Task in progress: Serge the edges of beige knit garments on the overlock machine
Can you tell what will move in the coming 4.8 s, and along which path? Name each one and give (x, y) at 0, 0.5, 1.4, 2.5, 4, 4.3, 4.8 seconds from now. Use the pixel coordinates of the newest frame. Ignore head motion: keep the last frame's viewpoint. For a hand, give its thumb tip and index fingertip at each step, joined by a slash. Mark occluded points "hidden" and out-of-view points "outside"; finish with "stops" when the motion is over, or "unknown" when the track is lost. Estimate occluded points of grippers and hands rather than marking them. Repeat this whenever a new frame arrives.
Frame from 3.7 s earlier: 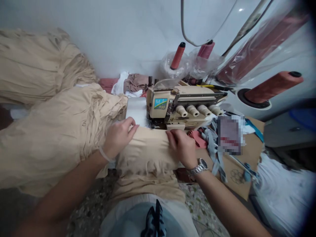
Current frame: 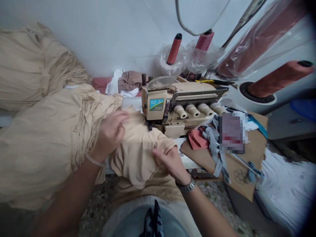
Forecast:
beige knit garment: (141, 150) (150, 153) (150, 152) (151, 152) (150, 152) (151, 150) (157, 148)
left hand: (123, 123)/(130, 113) (136, 141)/(144, 136) (137, 157)/(150, 156) (152, 169)/(155, 158) (131, 133)/(135, 126) (136, 142)/(144, 136) (138, 136)/(142, 126)
right hand: (156, 145)/(157, 138) (160, 139)/(156, 137) (162, 155)/(154, 150) (164, 156)/(164, 142) (159, 141)/(153, 140) (160, 135)/(159, 134) (164, 147)/(166, 146)

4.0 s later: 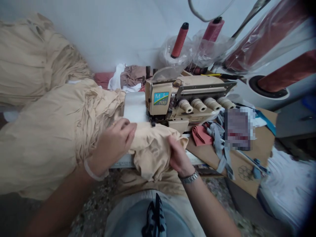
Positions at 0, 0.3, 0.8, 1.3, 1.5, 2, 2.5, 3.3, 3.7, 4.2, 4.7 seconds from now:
beige knit garment: (153, 148) (155, 146) (161, 144) (154, 148) (156, 148) (155, 144) (156, 152) (151, 149) (148, 143) (154, 148) (158, 145)
left hand: (134, 128)/(138, 122) (139, 138)/(147, 132) (141, 132)/(145, 122) (143, 153)/(149, 149) (155, 164)/(154, 151) (159, 162)/(159, 149) (156, 170)/(158, 156) (140, 136)/(134, 132) (132, 124)/(139, 113) (137, 136)/(144, 131) (138, 137)/(149, 131)
right hand: (163, 137)/(156, 136) (164, 131)/(162, 130) (167, 143)/(169, 142) (169, 143)/(161, 141) (172, 143)/(169, 133) (170, 152)/(166, 147) (167, 165)/(162, 159) (166, 160)/(161, 155) (161, 142)/(162, 135) (164, 137)/(161, 129) (166, 135)/(163, 126)

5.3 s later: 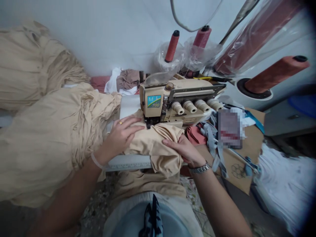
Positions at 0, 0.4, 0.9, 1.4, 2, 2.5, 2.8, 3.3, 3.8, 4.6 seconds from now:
beige knit garment: (155, 143) (154, 152) (154, 147) (148, 146) (151, 146) (150, 154) (150, 161) (145, 147) (147, 144) (157, 141)
left hand: (134, 130)/(144, 129) (137, 140)/(145, 134) (137, 129)/(144, 122) (144, 161)/(148, 159) (153, 158)/(152, 150) (144, 178)/(149, 167) (140, 171)/(139, 175) (127, 130)/(124, 125) (130, 134)/(132, 131) (137, 143)/(146, 135)
right hand: (163, 142)/(159, 131) (165, 152)/(159, 141) (164, 148)/(160, 136) (158, 143)/(149, 143) (169, 147)/(165, 137) (169, 188)/(164, 185) (177, 193)/(170, 185) (162, 159)/(161, 151) (157, 140)/(153, 135) (167, 147)/(161, 133)

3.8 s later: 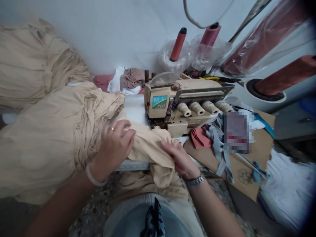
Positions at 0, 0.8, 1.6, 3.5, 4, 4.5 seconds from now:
beige knit garment: (151, 146) (160, 143) (161, 140) (187, 207) (221, 208) (285, 210)
overlock machine's metal cloth plate: (134, 110) (134, 110) (134, 110) (134, 110) (134, 110) (135, 121)
left hand: (133, 136)/(135, 132) (140, 144)/(149, 137) (136, 134)/(148, 133) (91, 200)/(96, 199) unknown
right hand: (161, 143)/(157, 137) (171, 150)/(165, 135) (173, 139)/(175, 137) unknown

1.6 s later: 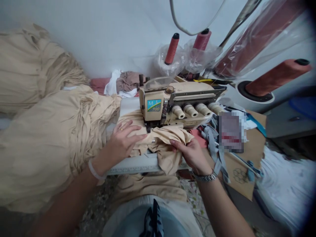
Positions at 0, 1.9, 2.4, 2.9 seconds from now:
beige knit garment: (158, 142) (186, 209) (219, 208) (279, 208)
overlock machine's metal cloth plate: (130, 107) (130, 107) (130, 107) (133, 117)
left hand: (133, 137)/(145, 135) (88, 205)/(93, 204) unknown

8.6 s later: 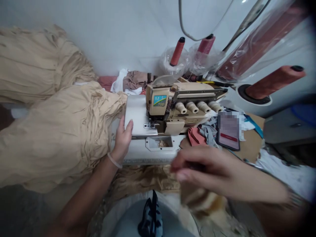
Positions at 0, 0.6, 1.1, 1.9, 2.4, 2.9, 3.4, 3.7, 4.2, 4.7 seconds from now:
beige knit garment: hidden (150, 175) (151, 170) (151, 144) (149, 142) (142, 141) (155, 150) (150, 145) (151, 141) (143, 137)
overlock machine's metal cloth plate: (137, 115) (138, 101) stops
left hand: (130, 121)/(125, 109) (138, 154)/(134, 164) (140, 152)/(133, 156) (138, 123)/(139, 122) (144, 124)/(145, 114) (134, 121)/(137, 116) (147, 132)/(150, 123) (144, 121)/(148, 115) (145, 139)/(153, 133) (138, 118)/(147, 120)

